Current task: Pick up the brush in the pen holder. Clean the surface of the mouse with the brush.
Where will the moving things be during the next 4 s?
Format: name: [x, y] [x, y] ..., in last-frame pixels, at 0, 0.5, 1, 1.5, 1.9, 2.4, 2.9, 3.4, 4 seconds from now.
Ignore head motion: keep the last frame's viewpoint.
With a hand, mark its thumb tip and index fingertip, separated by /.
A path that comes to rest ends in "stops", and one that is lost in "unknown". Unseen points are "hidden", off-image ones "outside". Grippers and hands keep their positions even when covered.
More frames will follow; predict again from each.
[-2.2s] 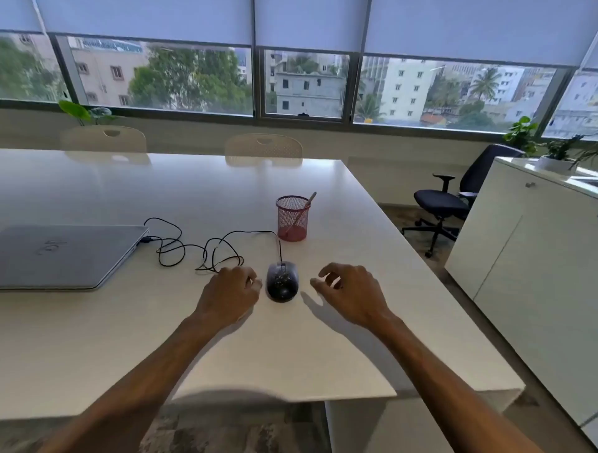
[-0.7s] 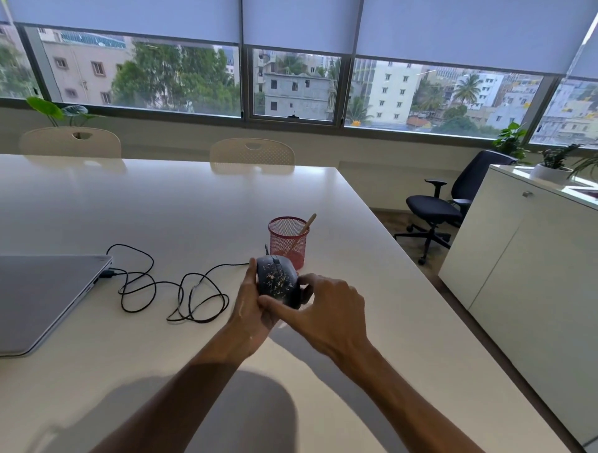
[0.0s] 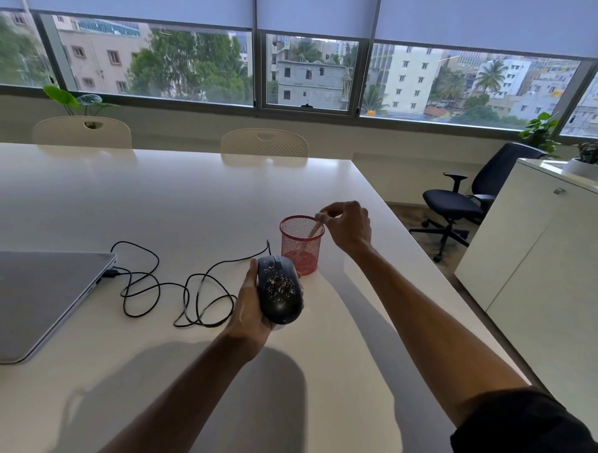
black wired mouse: [279, 290] [279, 291] [275, 317] [295, 400] outside outside hidden hidden hidden
wooden-handled brush: [312, 234] [300, 229] [353, 227] [411, 349] outside hidden hidden hidden hidden
left hand: [259, 258]/[292, 272] [261, 259]/[289, 272] [260, 276]/[298, 300] [262, 357]/[312, 355] outside outside unknown
right hand: [317, 213]/[320, 214] [300, 217]/[302, 219] [369, 211]/[361, 223] [442, 340]/[421, 347] outside unknown

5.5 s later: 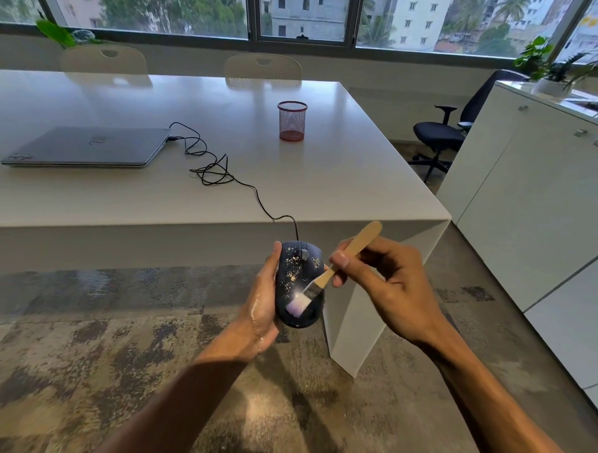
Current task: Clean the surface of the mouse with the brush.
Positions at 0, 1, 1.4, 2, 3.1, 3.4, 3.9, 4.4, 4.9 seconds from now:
black wired mouse: [299, 284] [303, 299] [303, 302] [306, 308] [300, 301] [301, 300] [305, 286] stops
wooden-handled brush: [336, 266] [330, 241] [346, 238] [349, 227] [358, 249] [365, 251] [349, 271] [380, 282] [340, 307]
left hand: [281, 246]/[318, 262] [284, 260]/[316, 268] [282, 265]/[314, 273] [288, 268]/[319, 272] [287, 260]/[326, 277] [287, 259]/[326, 277] [282, 250]/[319, 262] [278, 249]/[311, 259] [281, 251]/[314, 264]
right hand: [338, 251]/[331, 258] [341, 223]/[332, 229] [349, 219]/[345, 216] [351, 212]/[346, 212] [370, 230]/[359, 238] [377, 232]/[365, 241] [356, 261]/[346, 264] [390, 271]/[377, 272] [343, 302]/[333, 303]

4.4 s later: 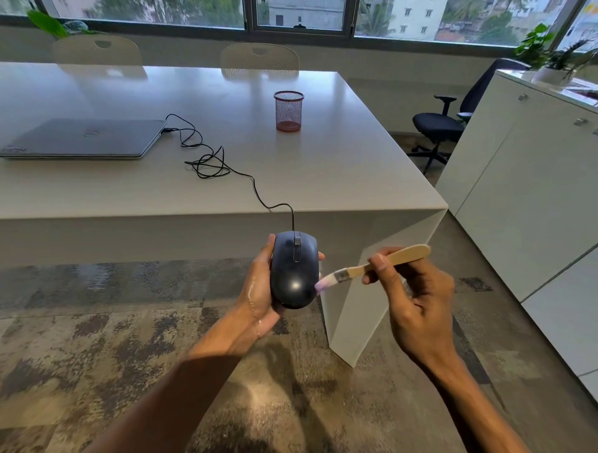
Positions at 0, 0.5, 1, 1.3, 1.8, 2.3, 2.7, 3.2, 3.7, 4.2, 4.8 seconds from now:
black wired mouse: [294, 270] [297, 273] [299, 285] [303, 288] [302, 291] [300, 293] [294, 286] [289, 282] [284, 281] stops
wooden-handled brush: [372, 267] [333, 293] [346, 255] [328, 253] [346, 231] [336, 233] [336, 253] [342, 255] [334, 280] [326, 288] [347, 276]
left hand: [273, 238]/[306, 248] [276, 240]/[309, 252] [282, 247]/[312, 260] [286, 253]/[318, 263] [285, 254]/[313, 263] [282, 257]/[313, 264] [278, 251]/[306, 266] [269, 247]/[301, 260] [264, 246]/[301, 257] [265, 245]/[304, 257] [270, 247]/[311, 260]
right hand: [382, 256]/[369, 257] [336, 287]/[326, 288] [345, 250]/[335, 254] [331, 242]/[324, 248] [351, 220]/[342, 223] [344, 219]/[334, 222] [343, 237]/[335, 243] [352, 242]/[343, 243] [342, 269]/[331, 270] [336, 278]/[324, 280] [354, 260]/[346, 266]

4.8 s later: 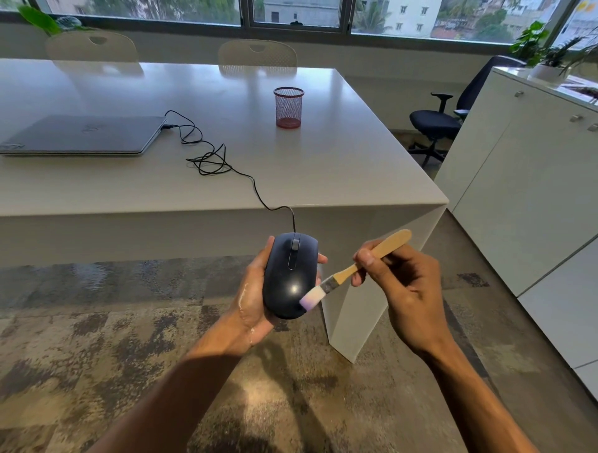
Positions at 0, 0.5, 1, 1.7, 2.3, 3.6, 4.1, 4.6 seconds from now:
black wired mouse: [291, 276] [295, 285] [297, 285] [301, 288] [305, 294] [302, 286] [306, 291] [299, 278]
wooden-handled brush: [356, 268] [381, 223] [367, 231] [368, 213] [339, 209] [315, 250] [349, 212] [354, 235]
left hand: [276, 241]/[318, 254] [287, 244]/[331, 267] [288, 245]/[333, 272] [291, 246]/[340, 281] [295, 249]/[332, 270] [287, 248]/[321, 266] [292, 249]/[323, 257] [283, 237]/[311, 256]
right hand: [363, 251]/[354, 258] [390, 212]/[380, 215] [377, 214]/[365, 220] [378, 197]/[367, 203] [343, 187]/[336, 203] [318, 228]/[314, 248] [355, 195]/[347, 206] [358, 217]/[347, 227]

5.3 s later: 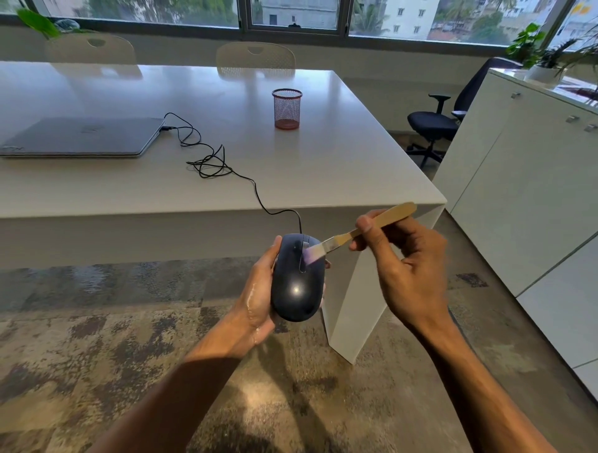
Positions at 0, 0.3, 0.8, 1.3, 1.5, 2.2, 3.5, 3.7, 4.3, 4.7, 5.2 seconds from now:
black wired mouse: [298, 277] [297, 274] [300, 274] [306, 282] [307, 282] [316, 291] [310, 288] stops
wooden-handled brush: [360, 232] [334, 269] [350, 285] [386, 242] [374, 245] [385, 214] [357, 237] [362, 234] [360, 236] [366, 224] [374, 219]
left hand: [278, 237]/[307, 253] [279, 241]/[309, 255] [282, 241]/[320, 253] [292, 242]/[328, 261] [292, 242]/[323, 261] [301, 249]/[336, 266] [295, 248]/[329, 261] stops
right hand: [365, 220]/[357, 222] [338, 258]/[330, 263] [355, 276]/[347, 277] [393, 231]/[384, 231] [381, 230]/[371, 233] [388, 199]/[384, 200] [358, 217]/[351, 224] [365, 214]/[358, 219] [355, 220]/[353, 225] [361, 212]/[358, 216] [372, 203]/[367, 207]

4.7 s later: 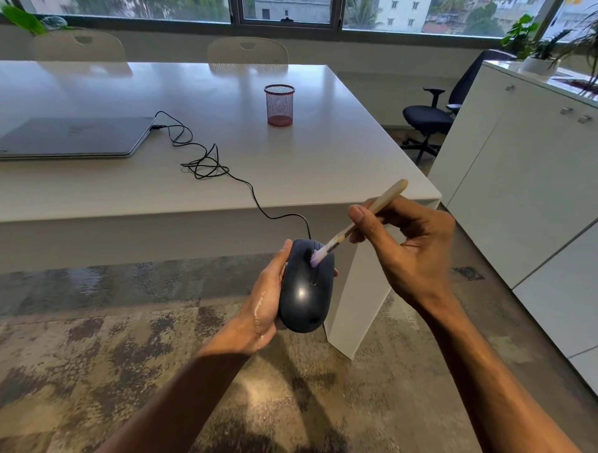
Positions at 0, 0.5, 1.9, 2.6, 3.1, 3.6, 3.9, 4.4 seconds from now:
black wired mouse: [306, 286] [305, 286] [295, 278] [286, 267] [282, 264] [273, 260] [265, 254] [251, 243]
wooden-handled brush: [359, 222] [366, 217] [351, 210] [342, 190] [323, 189] [328, 194] [321, 202] [280, 220]
left hand: [289, 245]/[324, 258] [287, 245]/[323, 256] [283, 237]/[321, 261] [276, 226]/[315, 252] [270, 223]/[307, 242] [260, 221]/[300, 241] [254, 215]/[296, 235] [237, 209]/[275, 227]
right hand: [353, 210]/[350, 214] [364, 201]/[359, 205] [356, 192]/[350, 196] [346, 175]/[339, 179] [327, 176]/[320, 177] [337, 181]/[328, 182] [330, 188]/[322, 189] [282, 215]/[279, 212]

